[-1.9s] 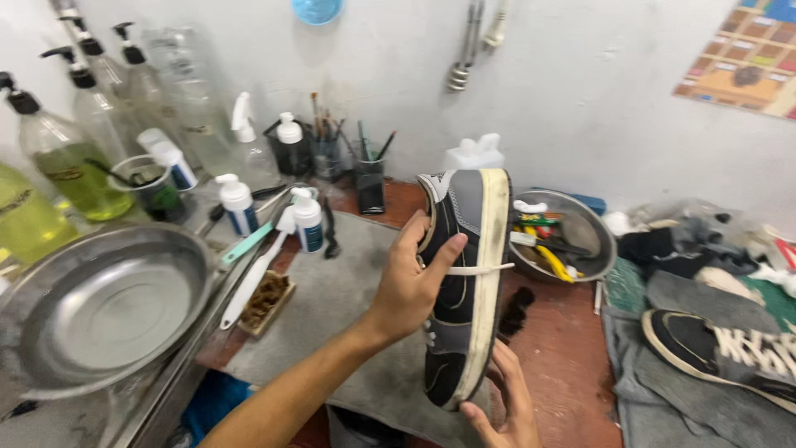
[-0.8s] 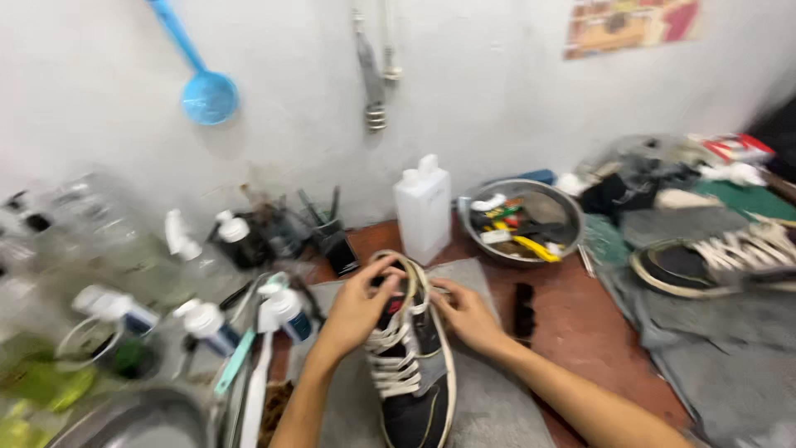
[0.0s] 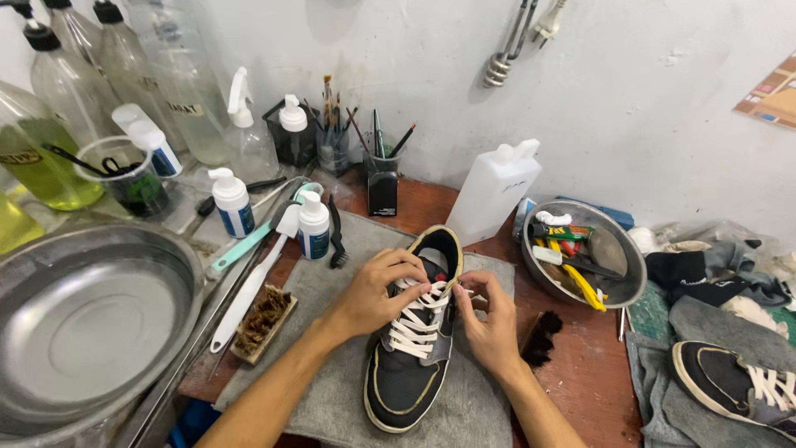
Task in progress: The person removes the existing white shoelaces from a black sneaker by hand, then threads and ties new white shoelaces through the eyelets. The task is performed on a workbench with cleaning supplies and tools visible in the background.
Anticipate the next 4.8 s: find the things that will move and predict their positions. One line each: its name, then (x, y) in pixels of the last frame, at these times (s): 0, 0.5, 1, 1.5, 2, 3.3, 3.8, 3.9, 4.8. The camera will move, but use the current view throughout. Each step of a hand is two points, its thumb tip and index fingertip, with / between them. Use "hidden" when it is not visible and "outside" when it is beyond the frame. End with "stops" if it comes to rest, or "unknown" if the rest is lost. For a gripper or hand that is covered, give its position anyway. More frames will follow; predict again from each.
black and grey sneaker: (413, 333) (411, 333) (398, 315) (392, 317) (400, 311) (431, 347) stops
white shoelace: (418, 319) (417, 320) (374, 306) (402, 253) (367, 299) (434, 332) (437, 331) (436, 329) (434, 336)
left hand: (428, 288)/(426, 287) (435, 294)/(432, 286) (383, 243)/(385, 246) (379, 274)/(376, 267) (373, 244)/(379, 248) (416, 279)/(429, 284) (427, 283)/(427, 283) (426, 279)/(428, 280) (430, 294)/(429, 288)
right hand: (458, 287)/(458, 284) (449, 294)/(445, 282) (483, 285)/(481, 256) (451, 317)/(484, 261) (480, 294)/(479, 258) (465, 292)/(460, 288) (462, 289)/(466, 296) (458, 286)/(464, 292) (448, 308)/(456, 302)

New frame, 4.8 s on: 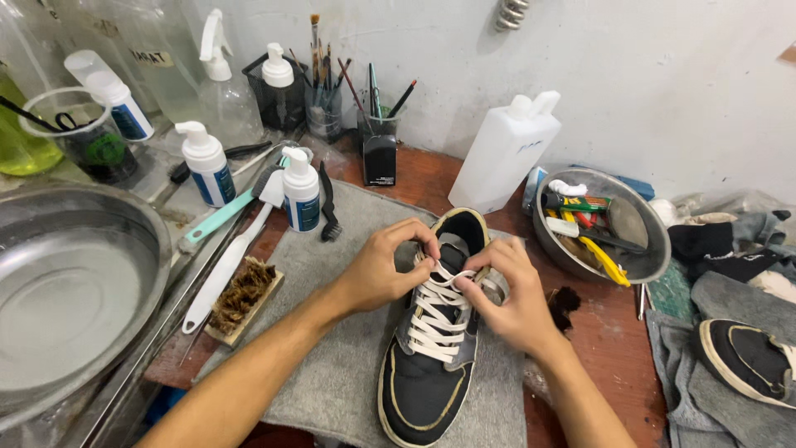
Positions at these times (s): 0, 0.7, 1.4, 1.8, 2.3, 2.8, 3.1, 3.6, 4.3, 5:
black and grey sneaker: (433, 330) (446, 329) (441, 332) (441, 330) (427, 333) (436, 334) (444, 336) (451, 336) stops
white shoelace: (438, 311) (454, 307) (448, 310) (448, 311) (430, 309) (444, 317) (451, 317) (452, 318) (457, 317) (445, 310)
left hand: (433, 264)/(433, 256) (426, 268)/(437, 250) (425, 273)/(435, 271) (428, 274)/(417, 269) (427, 231)/(420, 254) (454, 272)/(448, 271) (418, 223)/(423, 228) (430, 234)/(425, 219) (441, 268)/(433, 266) (414, 260)/(413, 263)
right hand: (454, 280)/(463, 273) (487, 252)/(479, 258) (477, 257)/(473, 261) (480, 256)/(472, 258) (487, 250)/(477, 263) (474, 260)/(482, 284) (484, 253)/(491, 284) (455, 288)/(469, 290) (460, 277)/(454, 278) (510, 244)/(496, 242)

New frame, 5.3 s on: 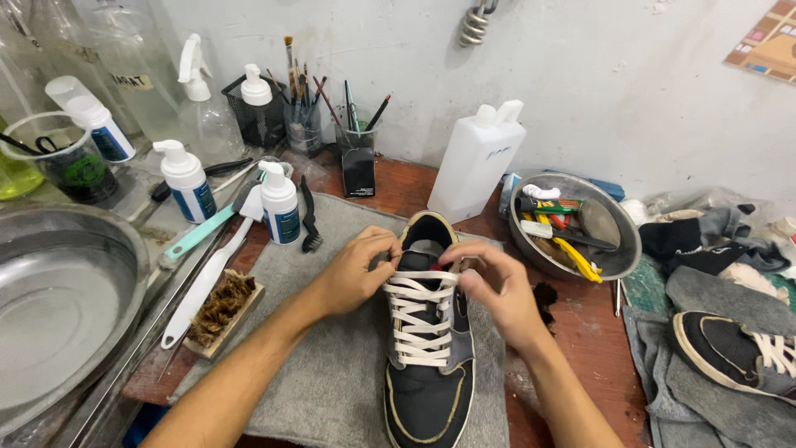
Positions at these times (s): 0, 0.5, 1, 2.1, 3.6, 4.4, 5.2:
black and grey sneaker: (428, 332) (431, 333) (427, 337) (431, 340) (386, 319) stops
white shoelace: (420, 316) (433, 319) (430, 318) (436, 326) (356, 300) stops
left hand: (392, 265)/(390, 269) (403, 270)/(401, 272) (403, 269)/(403, 271) (432, 285)/(422, 283) (368, 229)/(354, 262) (377, 232)/(352, 265) (379, 233)/(358, 265)
right hand: (456, 275)/(445, 260) (451, 263)/(455, 281) (451, 263)/(465, 289) (463, 253)/(459, 282) (455, 261)/(437, 272) (454, 263)/(439, 256) (441, 265)/(418, 246)

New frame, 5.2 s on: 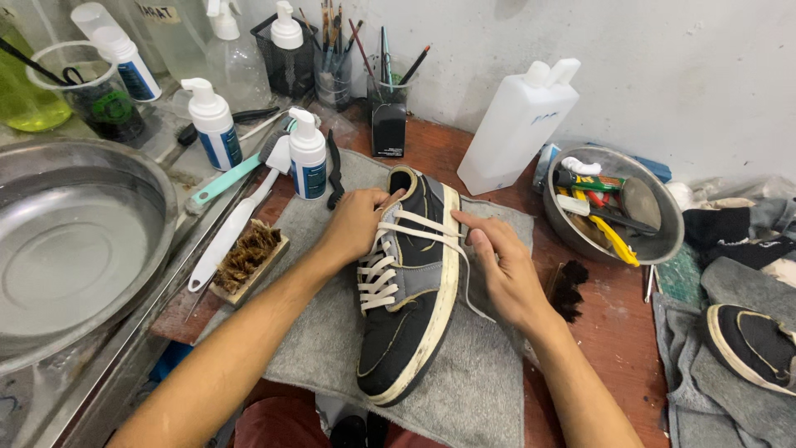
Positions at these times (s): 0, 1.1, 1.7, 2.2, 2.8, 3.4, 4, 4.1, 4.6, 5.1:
black and grey sneaker: (412, 281) (441, 299) (447, 300) (448, 299) (443, 302) (450, 309) (455, 308) (459, 310) (462, 308) (459, 316)
white shoelace: (379, 264) (433, 282) (448, 285) (453, 277) (448, 293) (455, 297) (459, 292) (463, 290) (477, 303) (465, 307)
left hand: (409, 194)/(384, 226) (440, 219)/(423, 236) (465, 247)/(467, 236) (443, 211)/(442, 219) (441, 261)/(434, 246) (445, 273)/(418, 256) (408, 242)/(381, 265) (402, 245)/(375, 269) (472, 299)/(485, 271) (499, 285)/(489, 284)
right hand: (474, 232)/(450, 210) (478, 239)/(458, 211) (500, 228)/(473, 217) (515, 223)/(486, 221) (442, 264)/(452, 252) (483, 237)/(479, 273) (488, 232)/(492, 273) (492, 230)/(496, 271) (523, 211)/(504, 255) (498, 212)/(496, 253)

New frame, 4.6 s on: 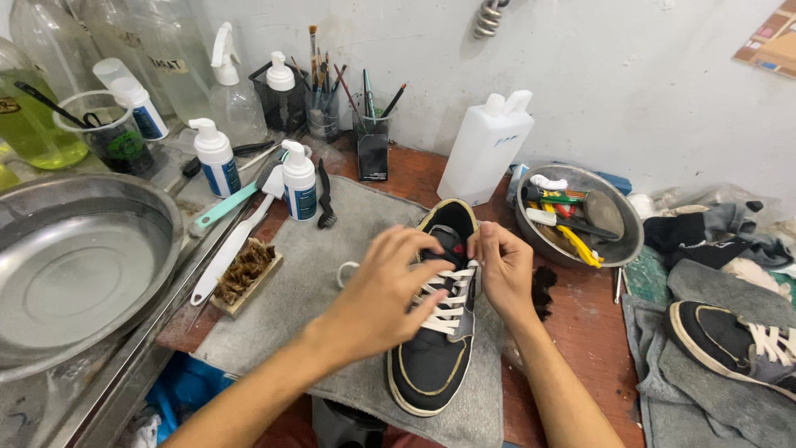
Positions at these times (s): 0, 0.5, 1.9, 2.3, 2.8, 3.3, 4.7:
black and grey sneaker: (438, 309) (435, 315) (427, 315) (417, 315) stops
white shoelace: (445, 299) (440, 307) (435, 301) (422, 298) (433, 285) (422, 291) (421, 294)
left hand: (441, 295)/(451, 270) (465, 283)/(457, 283) (461, 265)/(459, 268) (451, 247)/(452, 265) (459, 287)/(459, 254) (451, 229)/(443, 226) (421, 256)/(414, 253)
right hand: (485, 220)/(472, 260) (466, 223)/(467, 259) (461, 254)/(457, 258) (504, 228)/(459, 251) (482, 257)/(483, 264) (455, 250)/(448, 256) (447, 252)/(450, 253)

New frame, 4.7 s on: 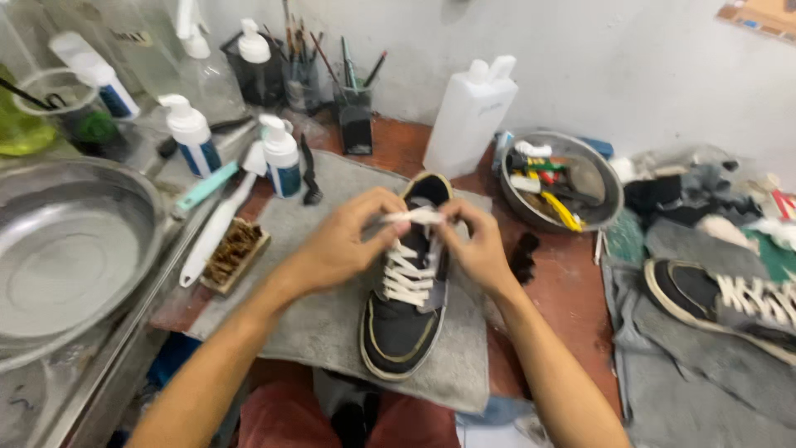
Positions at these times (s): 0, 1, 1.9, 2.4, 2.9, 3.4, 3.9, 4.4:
white shoelace: (408, 265) (416, 268) (411, 266) (410, 268) (403, 269) (401, 274) (431, 259) (428, 266)
left hand: (405, 228)/(398, 225) (394, 269)/(394, 244) (388, 249)/(404, 234) (391, 239)/(399, 235) (328, 242)/(334, 258) (296, 219)/(289, 229) (441, 271)/(422, 254) (444, 269)/(422, 270)
right hand: (432, 222)/(435, 223) (437, 211)/(446, 230) (442, 210)/(448, 228) (443, 211)/(449, 230) (441, 210)/(448, 229) (440, 210)/(450, 231) (430, 212)/(444, 232) (442, 205)/(450, 233)

